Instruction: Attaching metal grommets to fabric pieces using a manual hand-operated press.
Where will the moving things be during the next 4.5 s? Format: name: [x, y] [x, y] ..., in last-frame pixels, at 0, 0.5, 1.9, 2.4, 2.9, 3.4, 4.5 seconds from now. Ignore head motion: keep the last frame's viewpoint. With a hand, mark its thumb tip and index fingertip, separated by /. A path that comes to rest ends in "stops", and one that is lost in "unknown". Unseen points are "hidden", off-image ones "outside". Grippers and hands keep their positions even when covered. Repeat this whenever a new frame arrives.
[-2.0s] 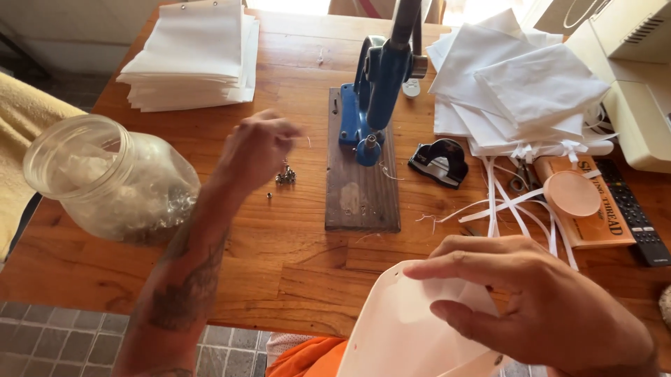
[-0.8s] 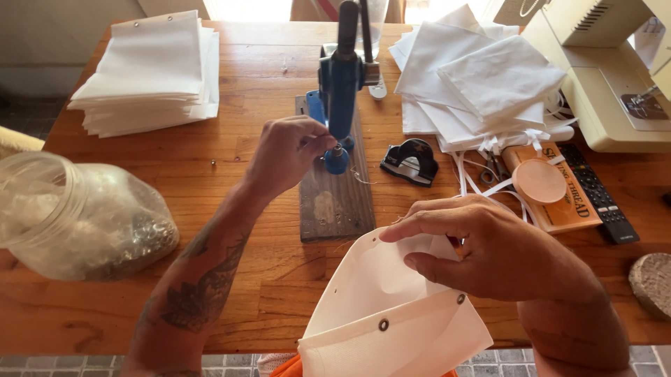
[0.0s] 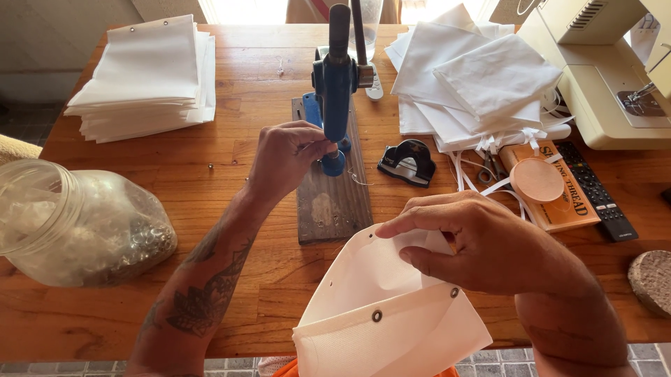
white fabric pouch: [390, 314] [386, 308] [356, 235] [353, 234] [361, 235] [359, 233] [380, 228]
grommet press lever with blue grip: [358, 23] [358, 23] [358, 23] [358, 23] outside outside [402, 51]
left hand: [337, 146]/[332, 143] [334, 147]/[328, 143] [331, 149]/[335, 148] [331, 158]/[335, 146] [338, 155]/[337, 151] [336, 153]/[336, 150] [320, 195]/[316, 163]
right hand: [404, 248]/[378, 235] [404, 244]/[377, 230] [359, 149]/[347, 140] [357, 157]/[344, 149] outside outside [519, 36]/outside

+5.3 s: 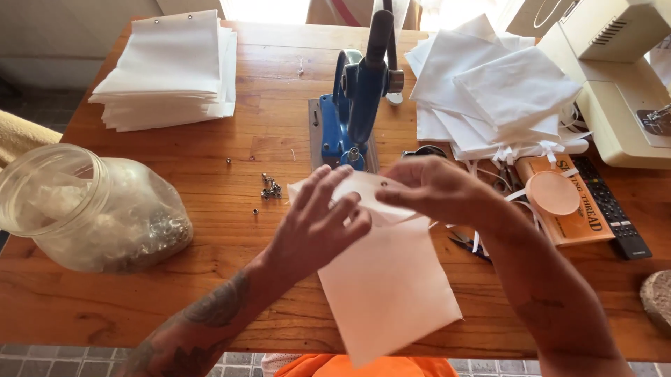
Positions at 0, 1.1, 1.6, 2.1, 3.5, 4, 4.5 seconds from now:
white fabric pouch: [380, 262] [402, 301] [408, 299] [413, 298] [416, 294] [417, 287] [401, 263]
small metal grommet: [384, 183] hidden hidden hidden hidden [413, 195] hidden
left hand: [359, 205]/[356, 215] [259, 179]/[268, 178] [274, 156]/[271, 160] [351, 153]/[357, 147] [348, 153]/[354, 146] [355, 166]/[340, 158] [361, 184]/[364, 185]
right hand: [374, 200]/[374, 201] [391, 219]/[389, 211] [395, 215]/[391, 208] [401, 209]/[398, 202] [404, 205]/[398, 199] [414, 202]/[396, 178] [393, 187]/[386, 170]

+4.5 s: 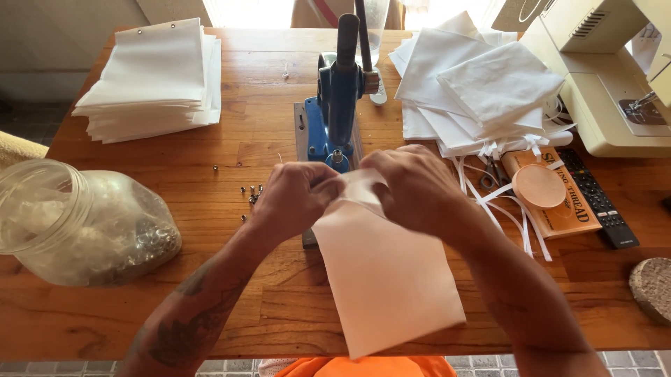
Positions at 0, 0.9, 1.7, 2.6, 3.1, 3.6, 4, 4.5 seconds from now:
white fabric pouch: [386, 264] [374, 224] [374, 226] [369, 231] [375, 234] [383, 231] [382, 233] [388, 237]
grommet press lever with blue grip: [363, 25] [363, 25] [363, 25] [363, 25] [363, 25] [360, 3] [388, 2] [372, 92]
left hand: [342, 187]/[345, 188] [333, 149]/[335, 149] [335, 155]/[333, 152] [335, 157]/[340, 145] [337, 163]/[340, 150] [342, 156]/[338, 149] [342, 160]/[340, 148] [333, 176]/[330, 135]
right hand: [375, 188]/[368, 171] [346, 153]/[346, 156] [346, 158]/[350, 155] [343, 159]/[346, 147] [371, 132]/[352, 126] outside outside/[399, 7] [538, 107]/[473, 91]

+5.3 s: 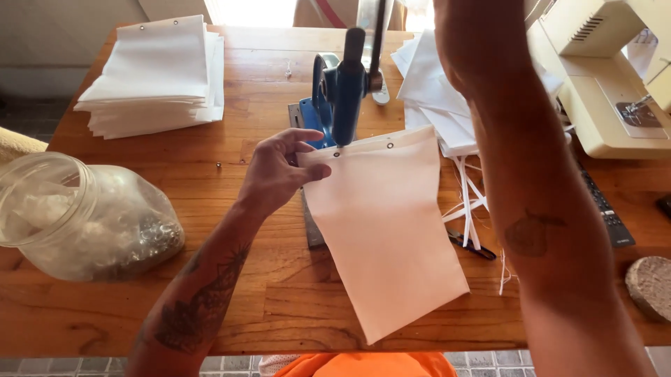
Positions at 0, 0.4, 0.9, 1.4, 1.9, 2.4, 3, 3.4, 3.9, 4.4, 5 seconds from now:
white fabric pouch: [383, 232] [390, 253] [421, 278] [399, 300] [392, 310] [395, 301] [391, 301] [388, 299] [390, 299] [390, 294] [369, 277]
black thread snips: [472, 246] [472, 246] [472, 246] [470, 245] [468, 245] [495, 220] [337, 214] [333, 213] [340, 212] [463, 192] [473, 180]
left hand: [328, 175]/[321, 136] [341, 205]/[330, 155] [331, 209]/[333, 197] [321, 187]/[326, 184] [330, 220]/[337, 200] [317, 192]/[329, 172] [316, 194]/[329, 175] [316, 196]/[329, 180] [312, 196]/[327, 181] [274, 229]/[273, 220] [329, 260]/[331, 243]

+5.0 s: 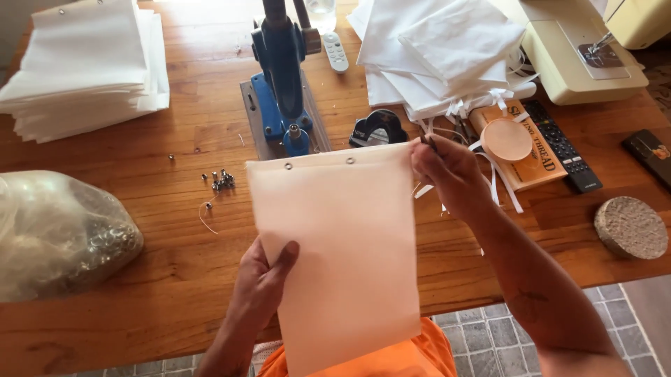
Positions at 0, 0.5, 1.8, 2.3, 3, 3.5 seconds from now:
white fabric pouch: [338, 257] [332, 257] [189, 145] [213, 147] [221, 137] [197, 97]
black thread snips: [428, 143] [416, 153] [398, 169] [376, 135] [376, 138] [348, 227]
left hand: [293, 245]/[297, 227] [288, 261]/[292, 242] [161, 195]/[139, 176] [173, 188]/[155, 172] [177, 187]/[159, 171] [107, 120]/[56, 94]
right hand: [426, 150]/[416, 157] [419, 166]/[419, 151] [402, 177]/[383, 178] [376, 145]/[369, 141] [374, 146]/[375, 148] [350, 238]/[351, 240]

